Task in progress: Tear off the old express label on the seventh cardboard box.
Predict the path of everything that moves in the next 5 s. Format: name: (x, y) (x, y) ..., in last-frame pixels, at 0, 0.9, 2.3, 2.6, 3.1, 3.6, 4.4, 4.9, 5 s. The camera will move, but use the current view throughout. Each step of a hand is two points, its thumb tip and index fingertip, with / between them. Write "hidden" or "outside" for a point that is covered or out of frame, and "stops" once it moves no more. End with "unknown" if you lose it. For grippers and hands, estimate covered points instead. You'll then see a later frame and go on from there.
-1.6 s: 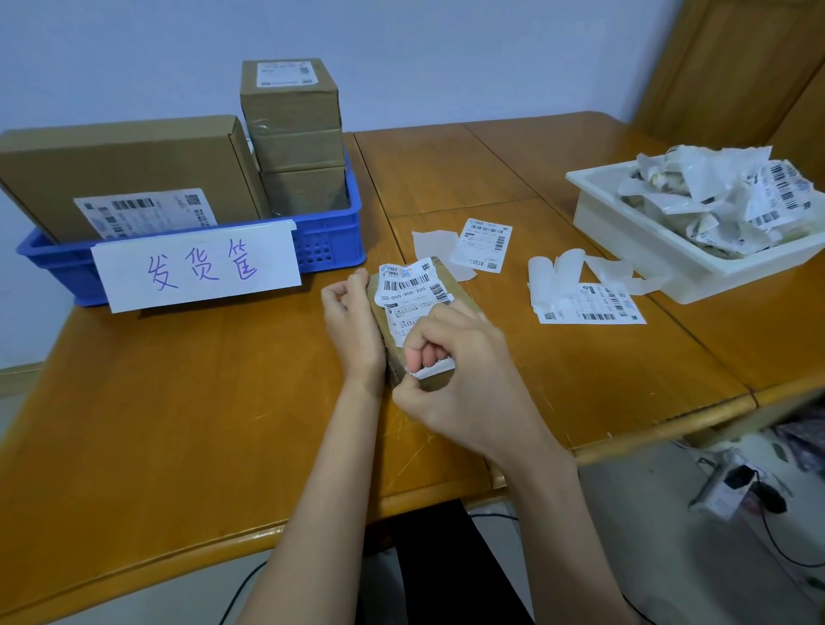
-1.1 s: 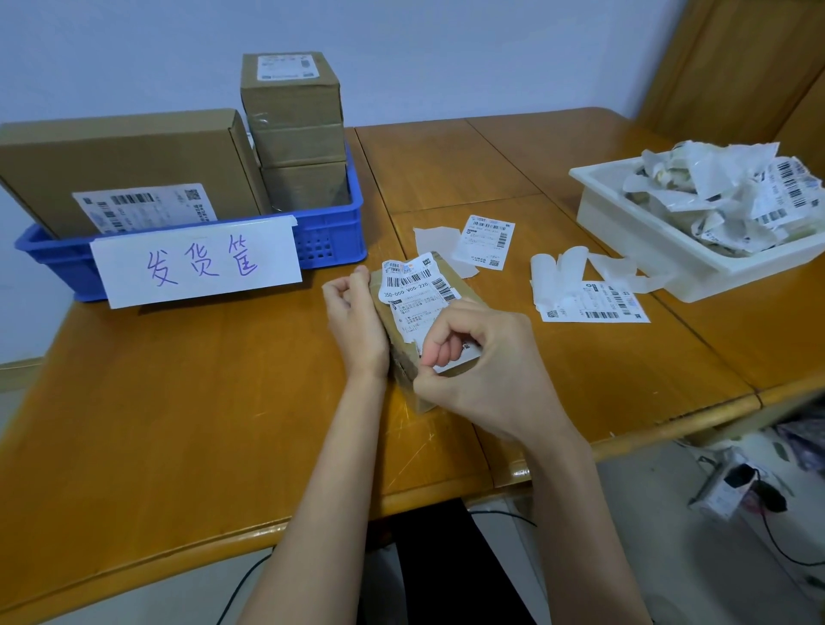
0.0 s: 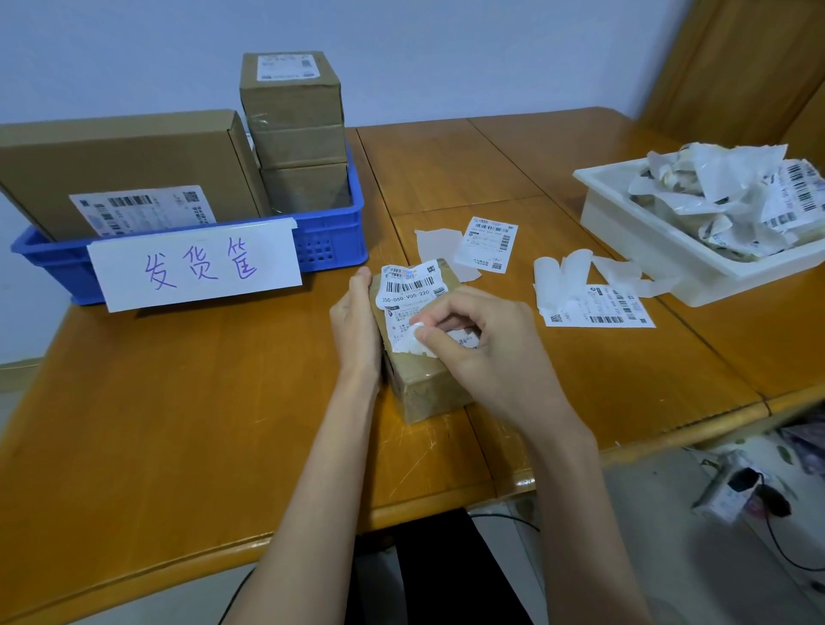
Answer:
old wrinkled express label: (418, 307) (417, 313) (413, 316) (414, 319) (417, 320) (419, 324) stops
right hand: (419, 330)/(420, 334) (439, 349)/(426, 313) (454, 298)/(451, 297) (451, 303)/(469, 283) (455, 303)/(455, 295) (448, 306)/(447, 305) (448, 307)/(457, 260) (443, 279)/(440, 289) (433, 285)/(427, 291)

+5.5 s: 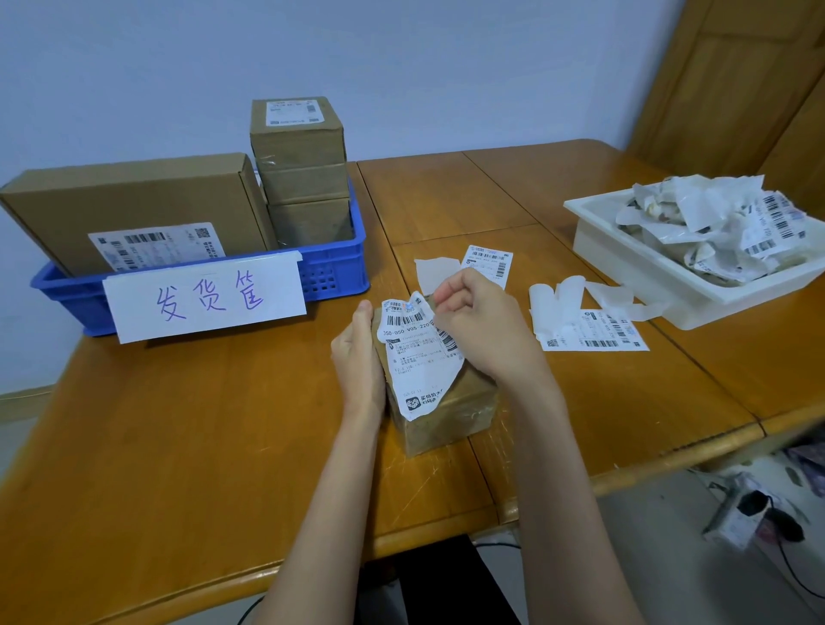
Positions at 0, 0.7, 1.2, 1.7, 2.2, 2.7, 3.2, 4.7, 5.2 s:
old wrinkled express label: (420, 354) (421, 353) (418, 355) (417, 354) (418, 354) (419, 354) (420, 355) (404, 344) (418, 364)
left hand: (366, 303)/(384, 338) (368, 304)/(394, 333) (368, 305)/(395, 332) (367, 304)/(397, 327) (367, 304)/(399, 329) (369, 306)/(398, 332) (367, 306)/(389, 337) unknown
right hand: (439, 311)/(431, 299) (444, 318)/(426, 300) (411, 299)/(415, 312) (419, 313)/(422, 326) (422, 315)/(414, 328) (428, 317)/(413, 320) (431, 318)/(419, 327) (360, 340)/(387, 278) (384, 345)/(404, 329)

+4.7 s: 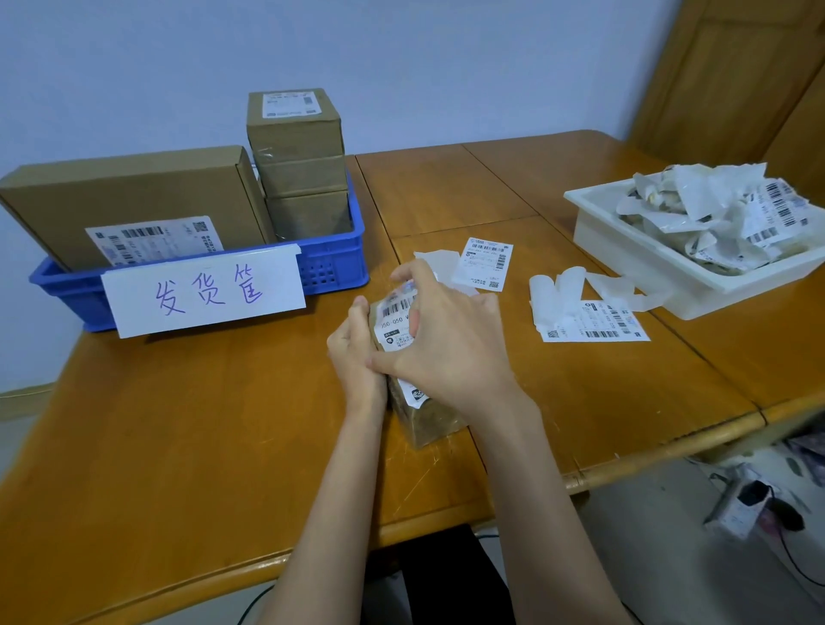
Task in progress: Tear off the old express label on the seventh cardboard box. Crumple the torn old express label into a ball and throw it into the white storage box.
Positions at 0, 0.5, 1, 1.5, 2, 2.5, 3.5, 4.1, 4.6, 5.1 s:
old wrinkled express label: (404, 335) (417, 355) (430, 356) (414, 358) (434, 346) (424, 348) (476, 264) (679, 263) outside (770, 213)
right hand: (359, 331)/(386, 269) (383, 336)/(404, 320) (423, 322)/(419, 310) (375, 280)/(401, 260) (413, 343)/(412, 271) (395, 368)/(387, 291) (501, 277)/(511, 266) (718, 262)/(713, 261) outside (742, 207)/(802, 172)

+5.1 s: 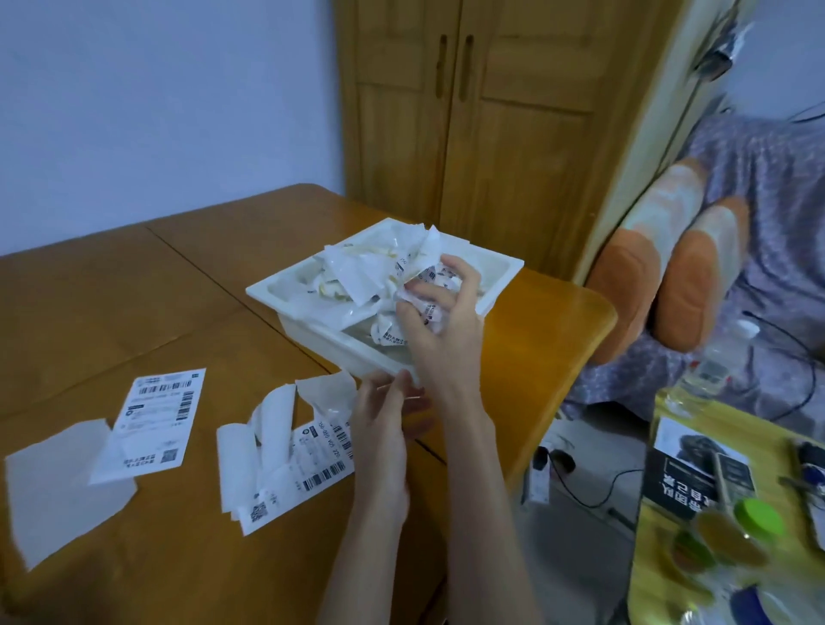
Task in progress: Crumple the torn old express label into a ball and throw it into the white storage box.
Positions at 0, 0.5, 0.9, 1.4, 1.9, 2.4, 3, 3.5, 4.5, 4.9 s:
new express label: (307, 468) (307, 468) (307, 468) (278, 465) (264, 458) (254, 438) (254, 475) (246, 472) (253, 468) (256, 465)
curled white backing papers: (256, 446) (256, 446) (256, 446) (203, 437) (122, 459) stops
left hand: (406, 371)/(416, 377) (395, 389)/(406, 388) (361, 406)/(370, 406) (216, 490)/(218, 457) (211, 481)/(210, 465) (216, 466)/(224, 455) (217, 484)/(233, 476) (231, 489)/(247, 472) (249, 486)/(252, 469) (256, 490)/(259, 471)
right hand: (399, 294)/(429, 254) (382, 302)/(474, 242) (414, 310)/(483, 264) (242, 494)/(279, 469) (263, 463)/(273, 455) (245, 478)/(250, 455) (233, 479)/(237, 481) (262, 465)/(246, 480) (263, 471)/(261, 469) (274, 471)/(269, 481)

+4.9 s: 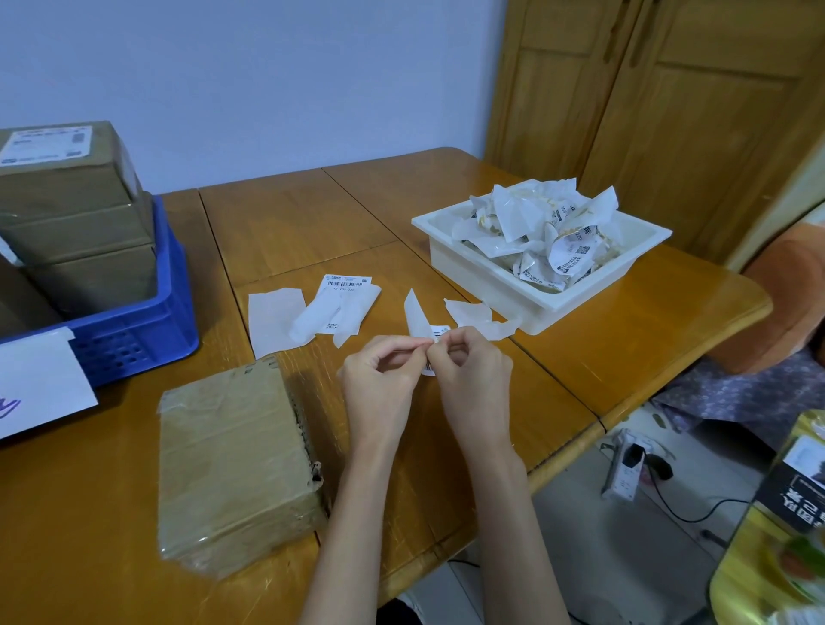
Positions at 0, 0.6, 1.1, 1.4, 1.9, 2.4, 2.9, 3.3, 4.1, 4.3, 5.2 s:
new express label: (425, 331) (424, 329) (429, 327) (429, 326) (431, 326) (432, 327) (435, 327) (438, 326) (444, 321) (423, 326) (452, 322)
left hand: (423, 349)/(427, 336) (422, 343)/(423, 333) (424, 342)/(428, 331) (422, 345)/(427, 332) (428, 345)/(430, 333) (430, 341)/(430, 335) (433, 342)/(431, 336) (430, 340)/(432, 339) (409, 340)/(419, 337) (387, 339)/(393, 336) (420, 319)/(396, 321)
right hand: (434, 342)/(432, 346) (437, 340)/(430, 339) (440, 340)/(433, 341) (437, 341)/(434, 341) (440, 340)/(435, 342) (440, 336)/(434, 338) (439, 338)/(436, 339) (442, 334)/(439, 339) (441, 340)/(435, 341) (449, 334)/(441, 338) (490, 332)/(480, 313)

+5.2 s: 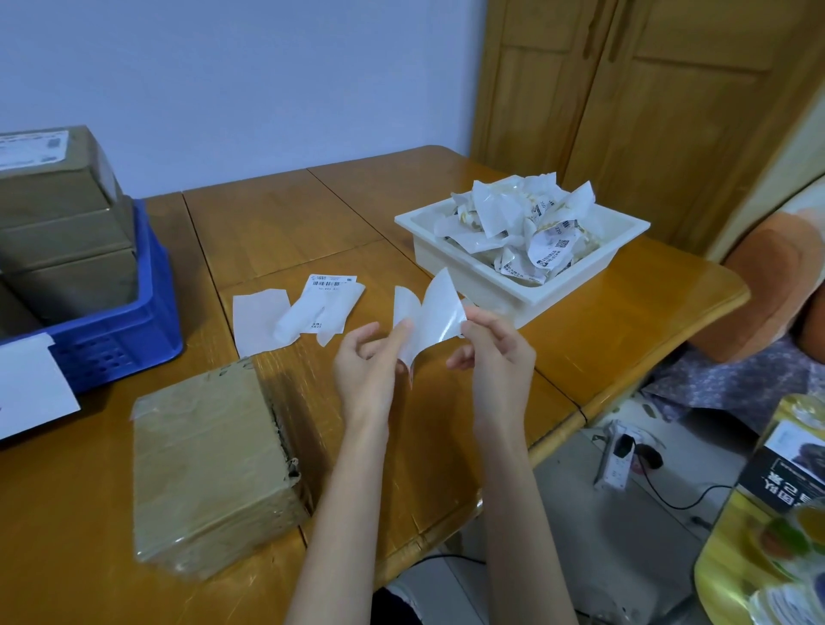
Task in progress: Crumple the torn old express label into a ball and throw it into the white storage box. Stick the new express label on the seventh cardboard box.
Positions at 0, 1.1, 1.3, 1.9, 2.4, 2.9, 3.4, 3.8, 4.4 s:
new express label: (432, 317) (436, 287) (421, 292) (406, 307) (413, 327) (293, 364) (195, 433) (203, 430) (204, 415)
left hand: (401, 316)/(379, 318) (383, 311)/(385, 328) (371, 284)/(400, 304) (394, 302)/(393, 288) (389, 304)/(397, 312) (249, 344)/(270, 367) (158, 415)/(170, 427) (218, 414)/(188, 407) (224, 426)/(133, 395)
right hand: (469, 326)/(459, 308) (497, 315)/(486, 306) (468, 320)/(456, 313) (456, 321)/(455, 313) (445, 323)/(444, 348) (333, 349)/(346, 382) (235, 409)/(242, 442) (241, 405)/(250, 429) (227, 419)/(253, 415)

